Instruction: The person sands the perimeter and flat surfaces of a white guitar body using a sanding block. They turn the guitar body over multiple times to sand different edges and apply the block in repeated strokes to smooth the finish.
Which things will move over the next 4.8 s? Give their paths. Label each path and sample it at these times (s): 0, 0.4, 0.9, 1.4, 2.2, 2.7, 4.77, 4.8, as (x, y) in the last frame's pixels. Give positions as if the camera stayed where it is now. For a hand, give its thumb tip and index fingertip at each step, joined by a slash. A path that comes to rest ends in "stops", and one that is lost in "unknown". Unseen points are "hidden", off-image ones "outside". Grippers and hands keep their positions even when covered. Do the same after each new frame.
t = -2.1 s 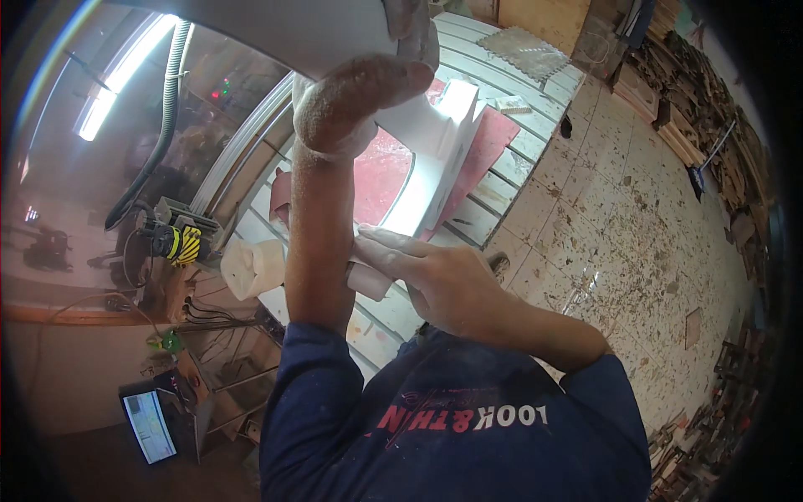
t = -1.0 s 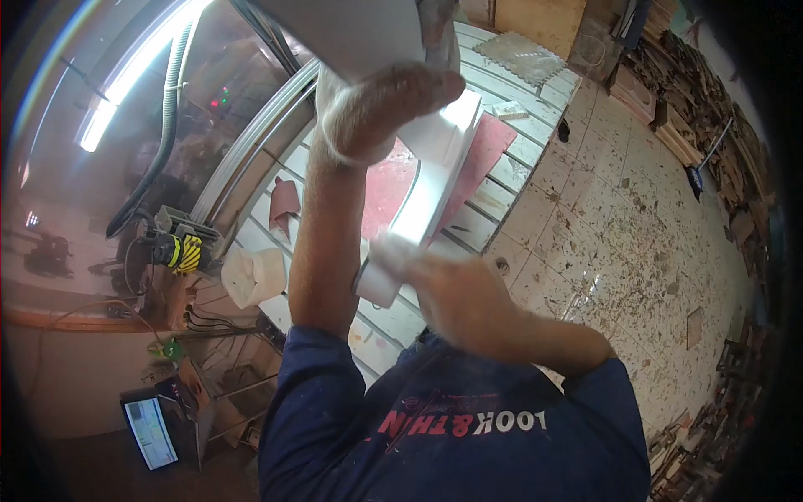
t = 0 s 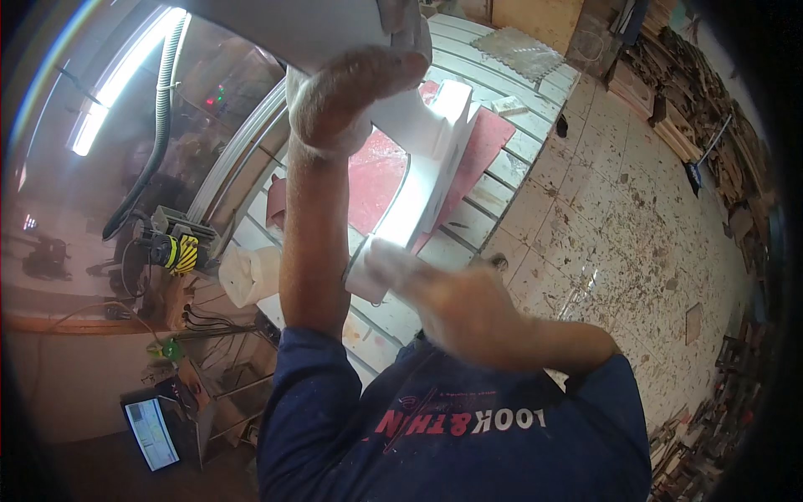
white guitar body with neck: (417, 125) (424, 130) (434, 132) (438, 132) (433, 130) (445, 126) stops
small sanding block: (385, 261) (395, 250) (391, 258) (391, 256) (389, 238) (395, 237) (401, 250) (397, 244)
left hand: (414, 67)/(384, 15) (435, 70)/(396, 14) (435, 80)/(405, 12) (427, 82)/(392, 21) (387, 91)/(354, 23) (427, 74)/(382, 11) (373, 127)/(350, 60) (372, 136)/(351, 67)
right hand: (423, 286)/(375, 256) (424, 278)/(385, 243) (419, 285)/(380, 247) (418, 286)/(383, 256) (414, 279)/(379, 247) (418, 273)/(379, 242) (433, 262)/(383, 236) (432, 255)/(385, 228)

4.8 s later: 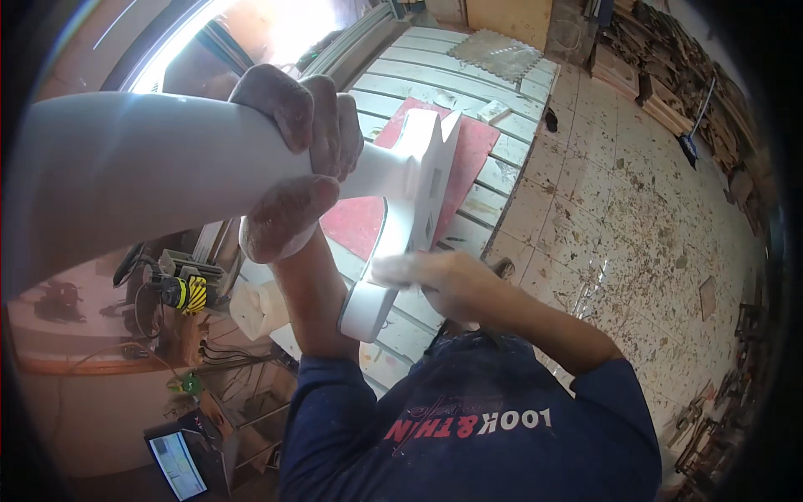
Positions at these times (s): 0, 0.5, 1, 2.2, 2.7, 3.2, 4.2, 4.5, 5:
white guitar body with neck: (391, 174) (390, 167) (400, 165) (401, 163) (354, 143) (373, 166) (388, 158) (396, 149) (397, 168)
small sanding block: (389, 271) (390, 264) (412, 269) (395, 213) hidden hidden hidden hidden hidden
left hand: (324, 197)/(296, 137) (324, 158)/(297, 110) (288, 156)/(270, 109) (272, 146)/(258, 105) (316, 98)/(296, 62) (365, 101)/(338, 67) (355, 264)/(367, 235) (415, 294)/(382, 250) (418, 280)/(383, 264)
right hand: (425, 277)/(376, 257) (414, 275)/(382, 251) (407, 278)/(377, 252) (423, 225)/(387, 212) (365, 113)/(352, 63) (345, 176)/(357, 83) (350, 172)/(368, 82) (368, 154)/(378, 95) (417, 128)/(403, 99)

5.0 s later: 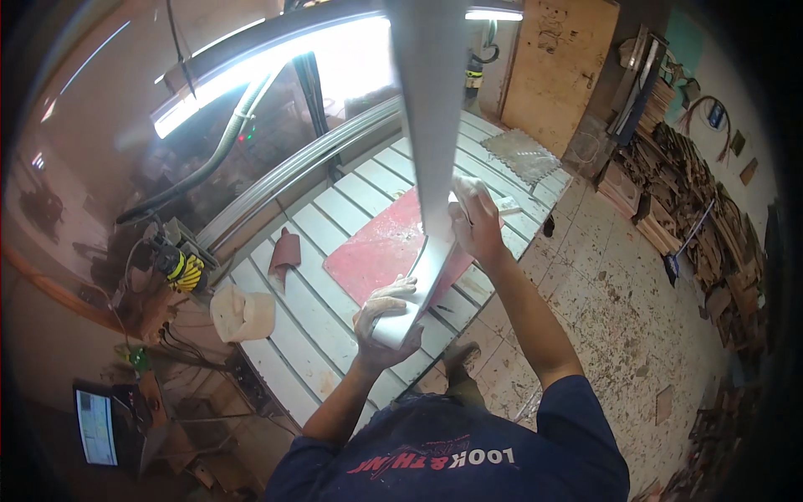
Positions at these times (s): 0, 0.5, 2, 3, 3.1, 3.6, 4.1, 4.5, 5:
white guitar body with neck: (438, 228) (430, 224) (486, 246) (462, 241) (466, 239) (448, 231) (444, 230) (456, 240) (442, 252)
small sanding block: hidden (483, 203) (470, 218) (462, 242) (461, 213) (451, 229) (446, 249) (464, 217) hidden
left hand: (425, 325)/(402, 303) (404, 330)/(379, 306) (463, 271)/(447, 248) (437, 260)/(430, 234) (434, 253)/(428, 228) (413, 245)/(402, 219) (408, 259)/(395, 230) (416, 274)/(405, 247) (389, 303)/(382, 278)
right hand: (461, 202)/(459, 176) (487, 223)/(479, 195) (478, 250)/(457, 226) (474, 256)/(460, 226) (472, 247)/(459, 223) (461, 242)/(443, 218) (457, 262)/(437, 231) (473, 243)/(456, 221) (472, 252)/(458, 230)

